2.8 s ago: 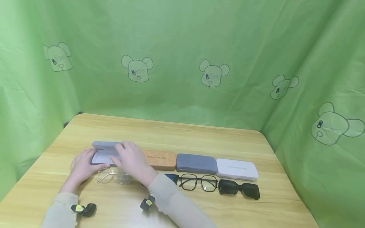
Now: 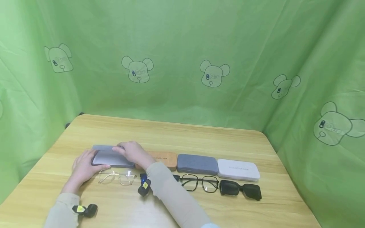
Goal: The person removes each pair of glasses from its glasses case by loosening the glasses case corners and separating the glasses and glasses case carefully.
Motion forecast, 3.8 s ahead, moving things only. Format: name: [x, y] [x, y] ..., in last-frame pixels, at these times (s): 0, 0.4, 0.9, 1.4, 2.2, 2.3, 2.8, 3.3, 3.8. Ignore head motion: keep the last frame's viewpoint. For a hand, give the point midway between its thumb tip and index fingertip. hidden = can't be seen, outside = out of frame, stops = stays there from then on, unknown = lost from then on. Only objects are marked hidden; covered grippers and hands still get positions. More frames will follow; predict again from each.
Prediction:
right hand: [124, 146] [123, 150] [123, 152] [123, 153] [123, 155] stops

